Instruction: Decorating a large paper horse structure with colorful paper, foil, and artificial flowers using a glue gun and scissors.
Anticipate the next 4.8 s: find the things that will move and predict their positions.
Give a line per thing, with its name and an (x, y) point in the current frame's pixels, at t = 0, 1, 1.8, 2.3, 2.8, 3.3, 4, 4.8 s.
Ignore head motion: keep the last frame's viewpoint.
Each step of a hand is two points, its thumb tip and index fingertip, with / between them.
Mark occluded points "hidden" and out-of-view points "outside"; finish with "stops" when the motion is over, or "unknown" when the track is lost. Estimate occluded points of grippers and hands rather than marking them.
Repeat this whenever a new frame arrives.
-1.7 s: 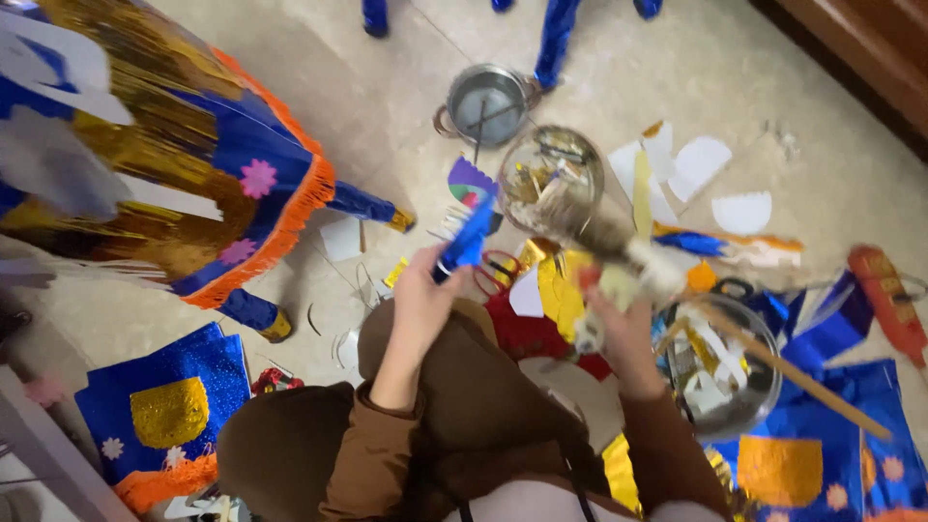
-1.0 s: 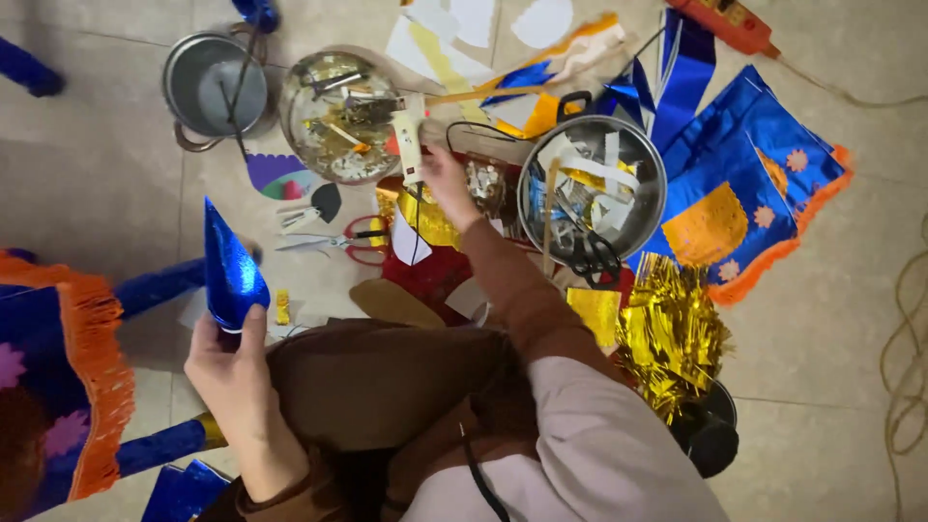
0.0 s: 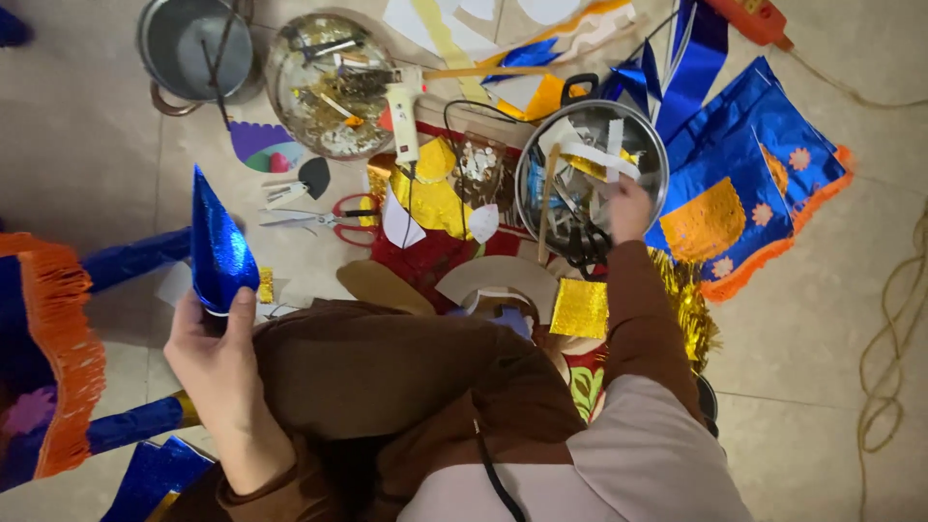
blue foil cone ear: (219, 249) (219, 246) (223, 247) (229, 245) (273, 250) (264, 275) (254, 268) (257, 272)
small gold foil strip: hidden hidden hidden hidden (494, 184) (307, 247) (263, 291) (256, 289)
left hand: (250, 289)/(218, 273) (244, 296)/(227, 279) (248, 293)/(219, 274) (257, 291)/(222, 269) (304, 305)/(278, 269) (293, 322)/(279, 295) (263, 306)/(264, 296) (260, 297)/(267, 296)
right hand: (616, 185)/(614, 182) (627, 185)/(631, 159) (585, 208)/(593, 204) (597, 214)/(603, 207) (500, 185)/(503, 172) (306, 254)/(299, 233) (264, 290)/(254, 282) (252, 301)/(260, 212)

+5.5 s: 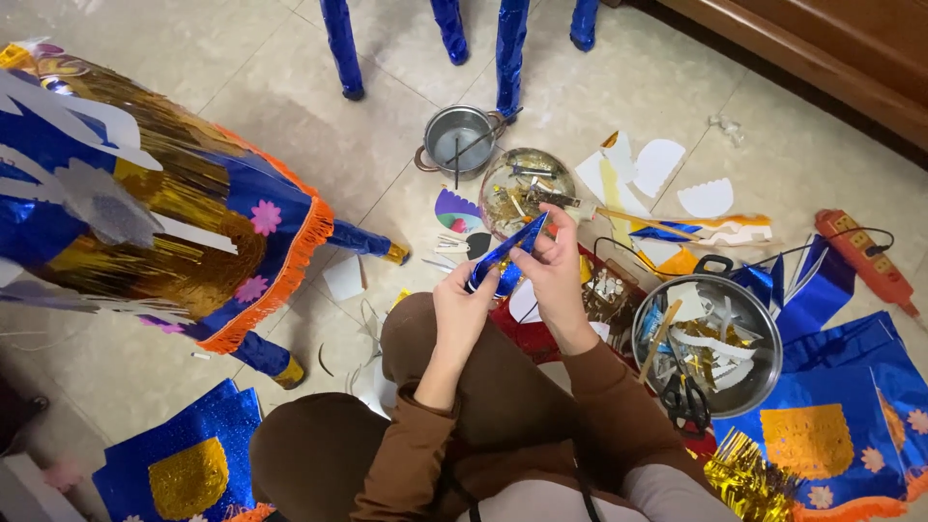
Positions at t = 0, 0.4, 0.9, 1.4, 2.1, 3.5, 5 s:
blue foil cone ear: (509, 251) (508, 251) (511, 254) (514, 257) (504, 249) (548, 212) (509, 339)
blue foil cone ear: hidden hidden hidden hidden hidden (468, 239) (445, 239)
left hand: (492, 270)/(492, 274) (490, 271)/(491, 273) (489, 276)/(490, 270) (493, 278)/(494, 270) (496, 270)/(493, 271) (454, 266)/(452, 258) (437, 257)/(447, 255)
right hand: (510, 252)/(543, 205) (513, 251)/(542, 205) (523, 252)/(553, 195) (529, 249)/(559, 196) (619, 214)/(618, 212) (549, 250)/(583, 229) (551, 231)/(569, 230)

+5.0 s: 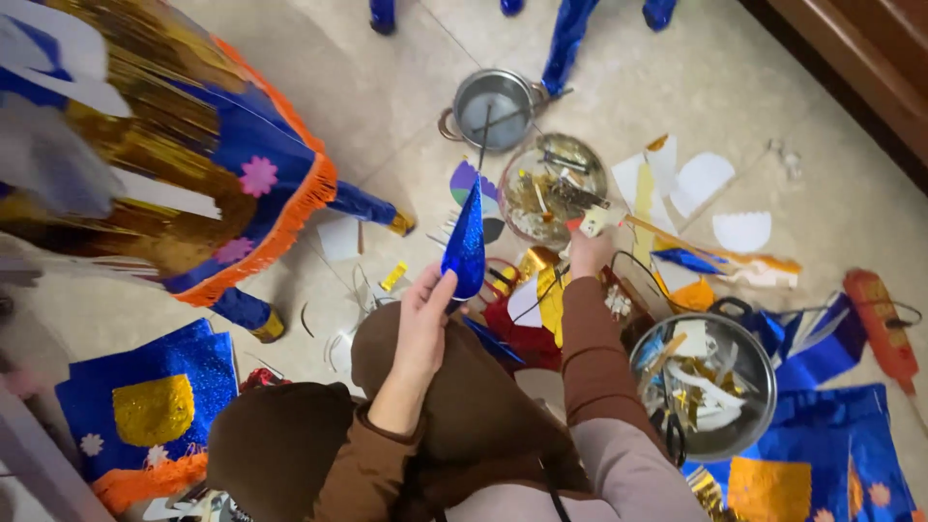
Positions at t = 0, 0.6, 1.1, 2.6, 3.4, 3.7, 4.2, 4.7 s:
white hot glue gun: (597, 219) (637, 270) (580, 313) (589, 300) (597, 231) (607, 244) stops
blue foil cone ear: (465, 249) (468, 225) (477, 239) (471, 237) (465, 248) (486, 259) (492, 248) (495, 255)
left hand: (454, 270)/(465, 267) (465, 257)/(462, 239) (465, 269)/(460, 247) (462, 269)/(457, 246) (449, 269)/(462, 266) (465, 275)/(468, 280) (508, 295)/(496, 261) (490, 273)/(489, 271)
right hand: (573, 229)/(593, 230) (601, 290)/(599, 259) (543, 342)/(550, 329) (554, 329)/(560, 323) (590, 228)/(598, 221) (510, 284)/(501, 235) (535, 277)/(540, 257) (497, 262)/(496, 252)

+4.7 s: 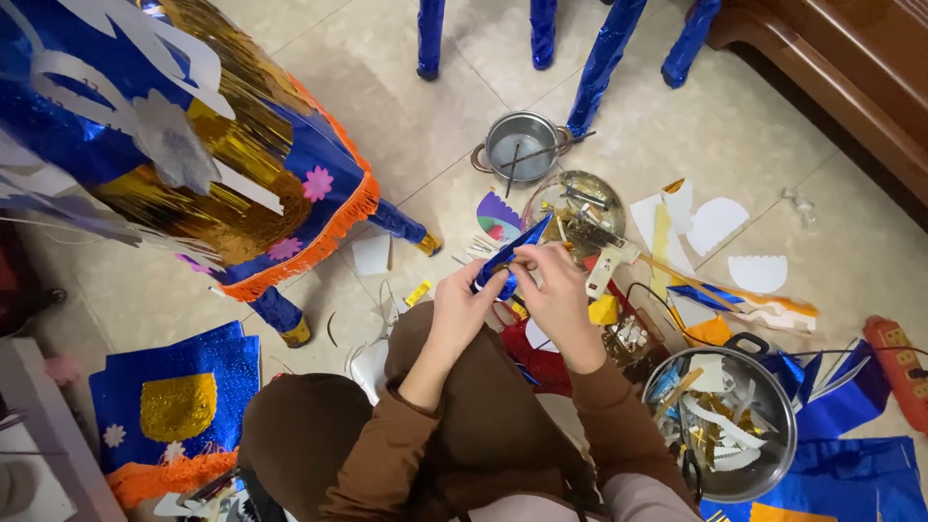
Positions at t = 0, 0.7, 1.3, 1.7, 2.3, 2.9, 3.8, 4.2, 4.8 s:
blue foil cone ear: (525, 376) (525, 376) (525, 376) (525, 376) (525, 376) (525, 376) (525, 376) (525, 301) (513, 261)
blue foil cone ear: (510, 257) (510, 258) (515, 261) (514, 265) (522, 255) (527, 250) (444, 216) (456, 217) (458, 218)
small gold foil strip: (513, 264) hidden hidden hidden (523, 260) (531, 255) (450, 214) (460, 218) (463, 223)
left hand: (505, 274)/(504, 272) (494, 269)/(500, 276) (498, 270)/(501, 277) (498, 275)/(500, 285) (512, 285)/(495, 249) (507, 296)/(536, 273) (460, 258)/(467, 223) (470, 261)/(481, 234) (476, 269)/(488, 254)
right hand: (512, 264)/(512, 252) (514, 257)/(525, 242) (517, 256)/(556, 208) (521, 250)/(561, 201) (545, 232)/(570, 200) (626, 213)/(632, 197) (552, 346)/(547, 362) (528, 361)/(523, 350) (527, 339)/(505, 319)

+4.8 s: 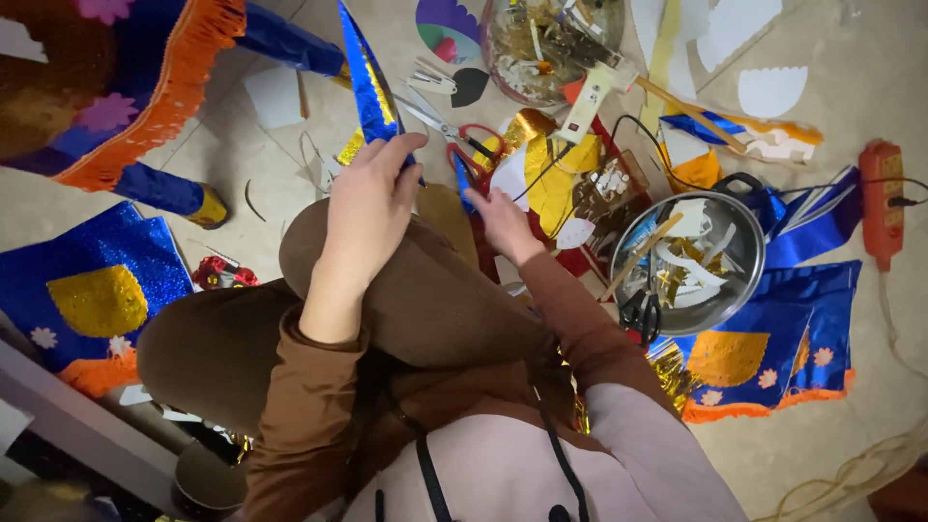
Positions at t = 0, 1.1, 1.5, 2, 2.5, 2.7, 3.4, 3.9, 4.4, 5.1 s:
white hot glue gun: (596, 90) (596, 90) (596, 90) (596, 90) (596, 90) (596, 90) (596, 90) (593, 76) (642, 204) (571, 260)
blue foil cone ear: (464, 181) (467, 170) (468, 171) (464, 178) (467, 176) (469, 179) (466, 162) (300, 106) (288, 164) (371, 260)
blue foil cone ear: (370, 84) (442, 135) (450, 139) (454, 142) (454, 137) (454, 140) (430, 125) (396, 93) (400, 116) (401, 123)
small gold foil strip: (380, 93) (447, 135) (455, 139) (459, 144) (459, 140) (459, 141) (435, 125) (402, 76) hidden hidden
left hand: (413, 168)/(427, 142) (445, 217)/(443, 207) (449, 219)/(446, 210) (446, 221)/(444, 210) (448, 220)/(443, 209) (447, 220)/(442, 210) (445, 214)/(439, 206) (425, 173)/(427, 181) (428, 165)/(444, 165) (429, 172)/(446, 184)
right hand: (495, 214)/(468, 193) (478, 164)/(478, 134) (480, 156)/(476, 145) (491, 151)/(486, 139) (488, 152)/(482, 144) (488, 150)/(485, 150) (589, 130)/(589, 123) (556, 100)/(578, 94) (594, 237)/(582, 199) (542, 294)/(538, 271)

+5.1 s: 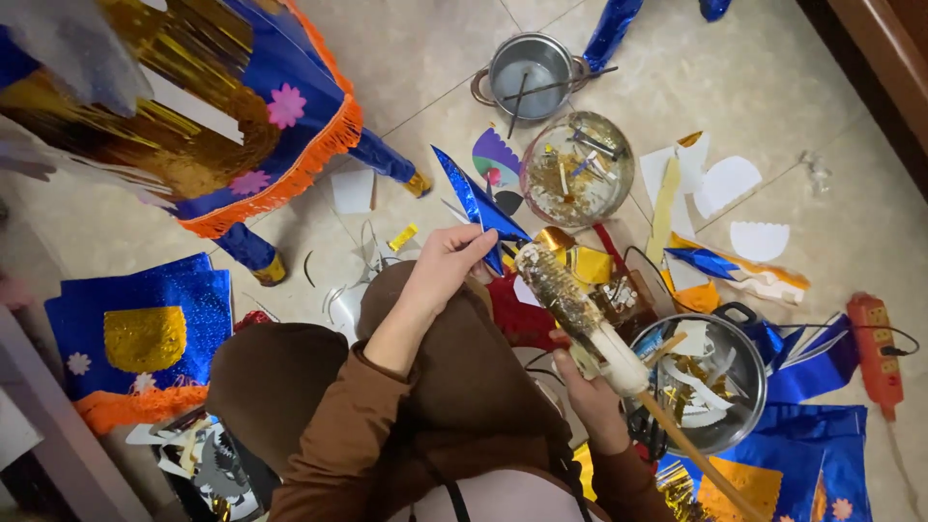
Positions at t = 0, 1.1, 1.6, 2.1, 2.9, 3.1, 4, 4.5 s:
white hot glue gun: (587, 331) (591, 322) (593, 315) (571, 328) (560, 329) (566, 323) (596, 270) (596, 210)
blue foil cone ear: (489, 246) (486, 248) (485, 247) (476, 228) (469, 236) (472, 242) (465, 231) (468, 230)
blue foil cone ear: (476, 202) (489, 201) (487, 200) (449, 196) (451, 186) (454, 182) (437, 167) (444, 164)
small gold foil strip: hidden hidden hidden (438, 184) (437, 167) (446, 163) (438, 158) (451, 162)
left hand: (490, 237)/(499, 249) (487, 219)/(490, 244) (480, 218)/(482, 246) (462, 220)/(473, 216) (453, 212)/(469, 213) (457, 218)/(472, 218) (448, 212)/(469, 215) (463, 223)/(473, 218)
right hand: (561, 356)/(559, 336) (560, 351)/(559, 342) (566, 344)/(560, 334) (554, 354)/(554, 315) (544, 352)/(540, 327) (552, 352)/(548, 329) (578, 275)/(577, 275) (583, 207)/(596, 219)

